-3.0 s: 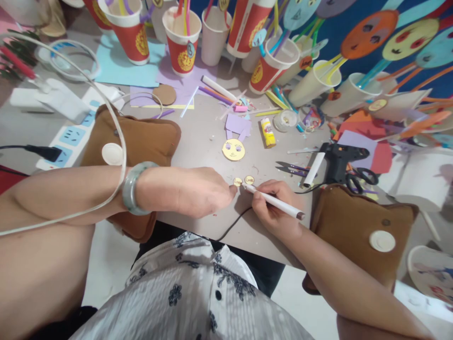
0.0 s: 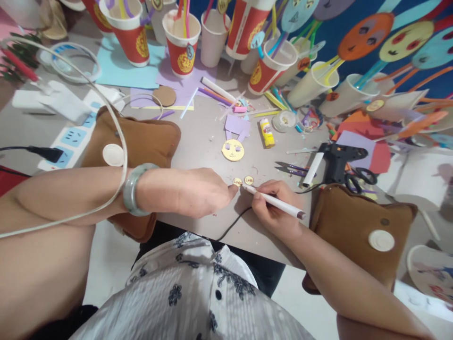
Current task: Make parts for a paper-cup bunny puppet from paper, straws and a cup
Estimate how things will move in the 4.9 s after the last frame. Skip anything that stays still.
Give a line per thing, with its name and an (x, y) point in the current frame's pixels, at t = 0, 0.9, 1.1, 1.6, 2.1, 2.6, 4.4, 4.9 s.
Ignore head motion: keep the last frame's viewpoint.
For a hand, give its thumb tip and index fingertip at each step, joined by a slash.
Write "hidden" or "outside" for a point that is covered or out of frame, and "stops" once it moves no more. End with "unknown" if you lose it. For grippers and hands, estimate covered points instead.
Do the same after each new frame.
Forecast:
white marker pen: (275, 201) (302, 199) (299, 199) (295, 184) (284, 183) (273, 181) (301, 148) (310, 144)
left hand: (218, 200)/(235, 192) (222, 196)/(228, 199) (221, 191)/(224, 197) (237, 183)/(253, 167) (237, 190)/(259, 168) (233, 189)/(255, 170) (239, 94)/(244, 110) (244, 111)/(258, 96)
right hand: (254, 192)/(259, 195) (275, 189)/(283, 188) (273, 190)/(281, 188) (286, 182)/(290, 180) (283, 184)/(284, 182) (270, 184)/(271, 180) (297, 166)/(305, 147) unknown

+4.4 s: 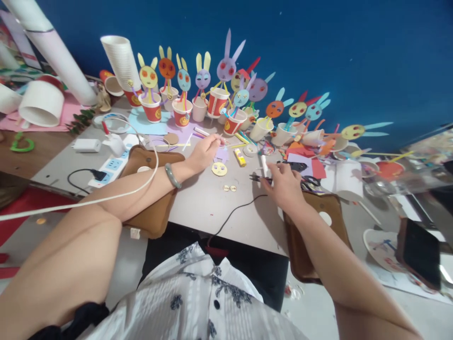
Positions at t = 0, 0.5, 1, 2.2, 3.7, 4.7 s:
purple paper scrap: (222, 153) (222, 153) (222, 153) (222, 148) (200, 158) hidden
left hand: (219, 136)/(223, 144) (223, 145)/(229, 137) (216, 148)/(219, 148) (216, 150)/(215, 149) (200, 149)/(199, 151) (213, 163)/(220, 164)

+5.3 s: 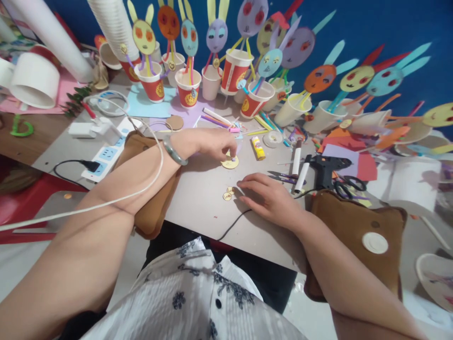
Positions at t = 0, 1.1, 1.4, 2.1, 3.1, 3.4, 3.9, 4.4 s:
small yellow paper circle: (227, 196) (200, 186) (193, 183) stops
small yellow paper circle: (231, 192) (205, 191) (198, 190) stops
left hand: (223, 158)/(232, 161) (224, 150)/(234, 148) (222, 148)/(234, 148) unknown
right hand: (242, 196)/(235, 189) (163, 227)/(179, 171) (203, 201)/(215, 168) (278, 162)/(280, 158) (264, 159)/(263, 152) (267, 157)/(265, 154) (278, 133)/(282, 132) (284, 132)/(285, 130)

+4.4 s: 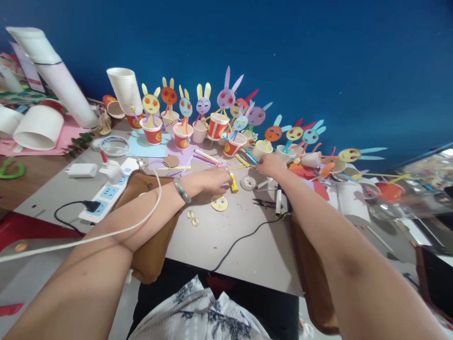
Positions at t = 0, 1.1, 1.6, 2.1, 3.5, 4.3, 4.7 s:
pale pink straw: hidden (269, 160) (240, 150) (236, 155) (240, 158) (227, 147) (220, 142)
long blue straw: hidden (277, 174) (257, 184) (258, 186) (244, 191) (233, 173) (228, 166)
right hand: (257, 166)/(258, 165) (262, 172)/(271, 181) (239, 191)/(247, 197) (242, 187)/(247, 192) (241, 187)/(245, 198) (249, 173)/(244, 179) (258, 171)/(263, 177)

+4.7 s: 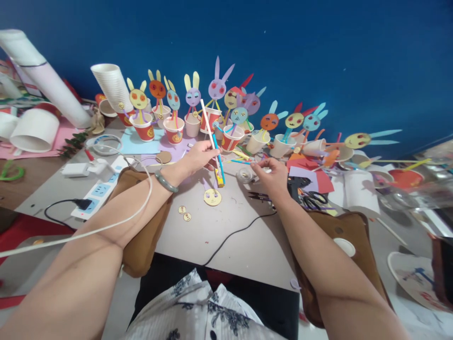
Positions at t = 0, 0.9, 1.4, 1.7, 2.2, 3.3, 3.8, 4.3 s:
pale pink straw: (210, 134) (234, 159) (228, 148) (229, 140) (229, 140) (230, 142) (232, 141) (229, 138)
long blue straw: (219, 159) (233, 185) (234, 171) (238, 166) (232, 161) stops
left hand: (220, 151)/(221, 153) (245, 182)/(243, 177) (243, 167)/(234, 164) (244, 168)/(237, 169) (242, 163)/(232, 168) (245, 160)/(233, 170) (243, 173)/(234, 171) (242, 170)/(232, 170)
right hand: (252, 163)/(258, 169) (237, 173)/(239, 166) (230, 180)/(233, 187) (231, 177)/(234, 184) (233, 176)/(232, 188) (230, 179)/(226, 184) stops

